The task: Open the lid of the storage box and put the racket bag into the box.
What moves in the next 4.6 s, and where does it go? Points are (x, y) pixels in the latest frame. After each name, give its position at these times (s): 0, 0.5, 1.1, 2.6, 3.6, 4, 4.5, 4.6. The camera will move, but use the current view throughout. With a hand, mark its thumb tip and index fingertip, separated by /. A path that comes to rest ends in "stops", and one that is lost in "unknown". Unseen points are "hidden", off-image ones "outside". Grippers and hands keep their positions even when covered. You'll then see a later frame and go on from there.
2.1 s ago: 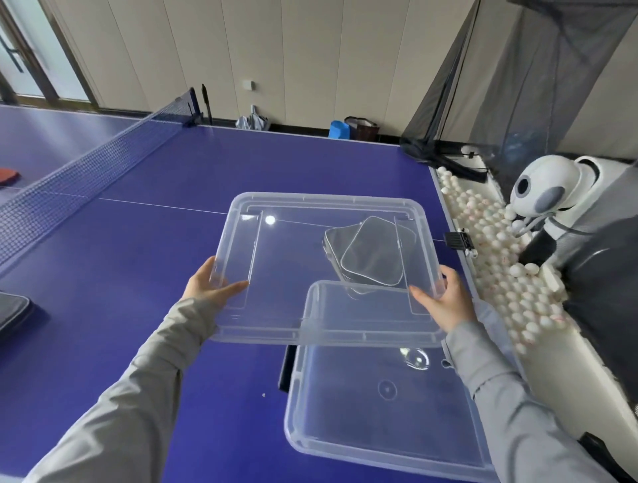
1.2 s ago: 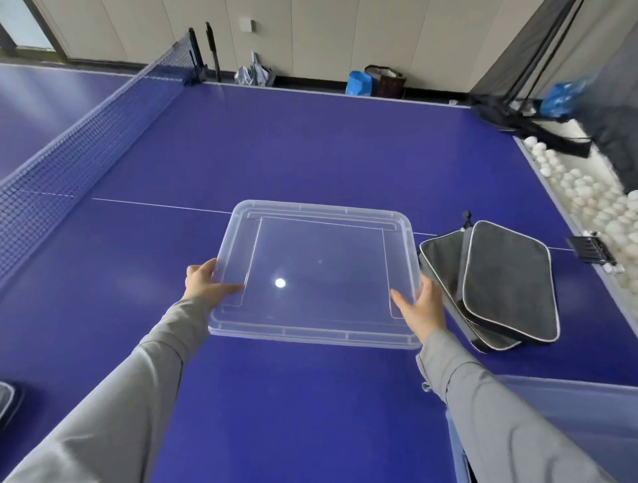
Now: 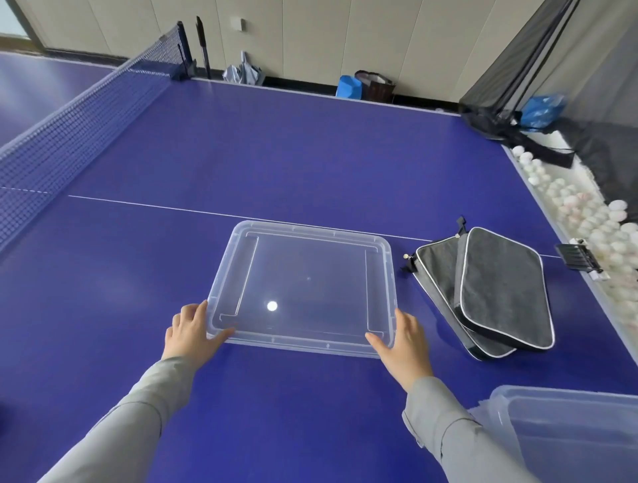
left hand: (232, 328)/(208, 302) outside outside outside outside unknown
right hand: (369, 331)/(397, 306) outside/(328, 433) outside/(92, 470) outside unknown

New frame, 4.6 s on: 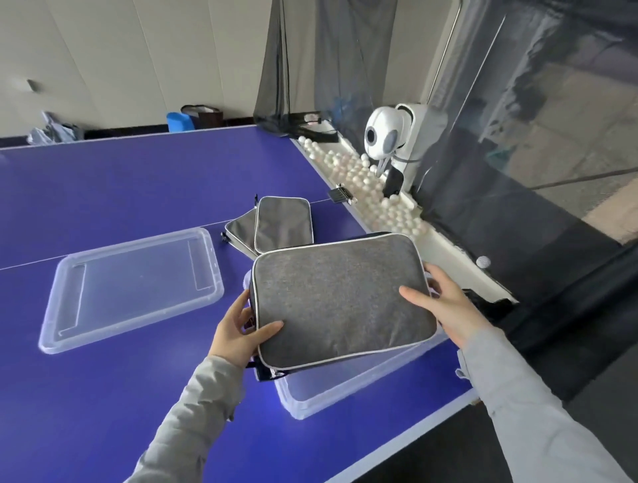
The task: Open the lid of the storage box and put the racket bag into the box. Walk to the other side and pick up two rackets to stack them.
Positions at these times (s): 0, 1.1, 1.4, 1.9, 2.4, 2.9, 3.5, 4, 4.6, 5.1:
gray racket bag with white piping: (343, 301) (341, 330) (342, 331) (346, 324) (332, 334) (332, 334) (332, 334) hidden hidden hidden
left hand: (286, 327)/(257, 287) (318, 356)/(283, 342) (319, 355)/(285, 341) (331, 321)/(300, 341) (320, 301)/(285, 282) (208, 377)/(149, 375) outside outside unknown
right hand: (398, 288)/(407, 263) (372, 327)/(376, 307) (372, 326)/(381, 305) (372, 311)/(381, 287) (342, 268)/(340, 248) (230, 318)/(219, 283) outside outside outside unknown

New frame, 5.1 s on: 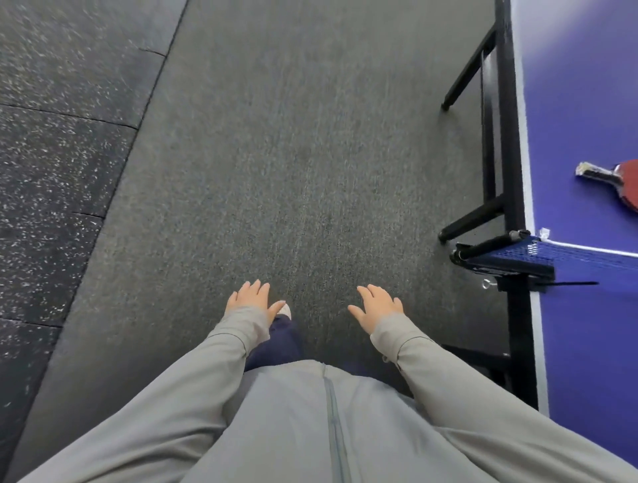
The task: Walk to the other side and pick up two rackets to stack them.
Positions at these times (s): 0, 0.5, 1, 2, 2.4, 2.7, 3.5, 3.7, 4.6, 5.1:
red racket with gray-black handle: (628, 183) (628, 183) (628, 183) (628, 183) (628, 183) outside outside outside outside outside
bright red racket with red-black handle: outside outside outside outside outside outside outside outside outside (625, 111)
left hand: (281, 301)/(264, 281) (279, 209)/(265, 196) (351, 121)/(338, 111) (505, 55)/(505, 59) (547, 78)/(547, 81) (571, 79)/(571, 81) outside outside outside (590, 104)/(587, 101)
right hand: (351, 304)/(360, 286) (358, 222)/(368, 213) (420, 157)/(429, 157) (517, 100)/(519, 117) (591, 147)/(586, 165) (593, 162)/(591, 185) outside outside outside (607, 115)/(604, 121)

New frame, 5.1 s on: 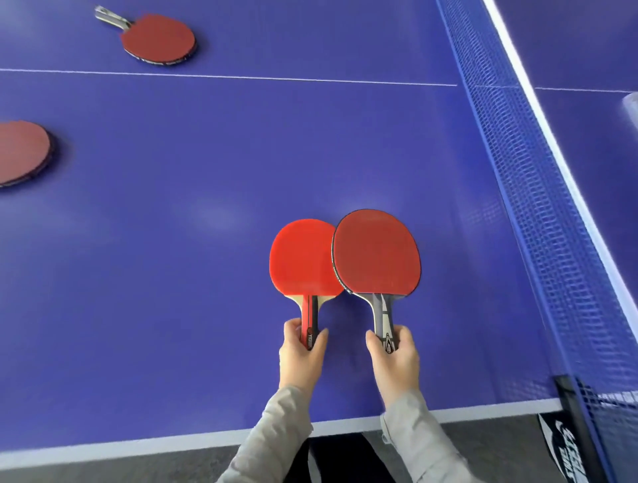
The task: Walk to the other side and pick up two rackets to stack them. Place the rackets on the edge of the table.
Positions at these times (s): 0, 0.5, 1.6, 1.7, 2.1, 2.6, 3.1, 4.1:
red racket with gray-black handle: (377, 256) (320, 259) (319, 255) (324, 261) (406, 295) outside outside outside
bright red racket with red-black handle: (305, 261) (308, 273) (304, 282) (311, 287) hidden hidden hidden hidden
left hand: (326, 332)/(313, 329) (328, 342)/(326, 320) (333, 328)/(324, 330) (337, 338)/(324, 338) (377, 402)/(361, 384) outside outside outside
right hand: (369, 332)/(377, 334) (320, 325)/(331, 329) (379, 348)/(386, 333) (393, 353)/(397, 341) (411, 447)/(430, 414) outside outside outside

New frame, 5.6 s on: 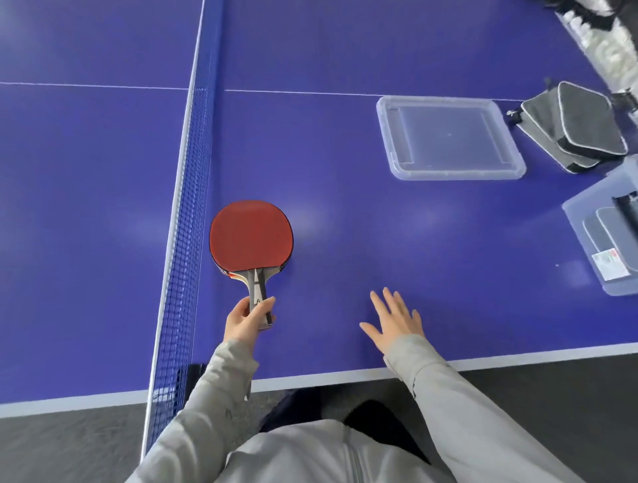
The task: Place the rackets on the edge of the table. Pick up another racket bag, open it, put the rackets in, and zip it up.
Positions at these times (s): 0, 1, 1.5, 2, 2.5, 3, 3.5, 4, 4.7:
bright red racket with red-black handle: (239, 269) hidden hidden (251, 247) stops
left hand: (275, 300)/(269, 306) (258, 298)/(247, 294) (262, 298)/(246, 298) (269, 311)/(239, 283) (457, 304)/(401, 271) outside/(590, 267) outside/(614, 190) outside/(619, 151) outside/(614, 166)
right hand: (363, 321)/(374, 290) (348, 301)/(362, 264) (349, 302)/(361, 265) (380, 299)/(387, 265) (519, 330)/(533, 298) outside outside outside (600, 126)/(608, 136)

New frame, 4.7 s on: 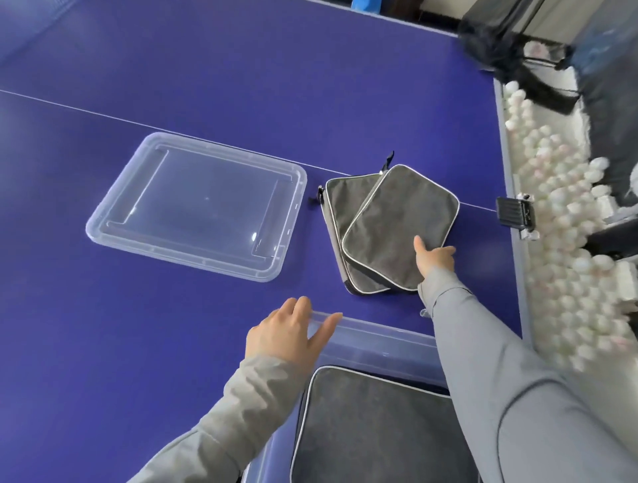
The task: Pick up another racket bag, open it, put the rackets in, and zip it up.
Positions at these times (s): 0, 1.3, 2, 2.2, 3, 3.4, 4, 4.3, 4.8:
gray racket bag with white piping: (401, 227) outside outside outside outside outside outside outside outside
left hand: (334, 309)/(304, 314) outside outside outside outside outside outside outside outside
right hand: (416, 238)/(439, 254) outside outside outside outside outside outside outside outside

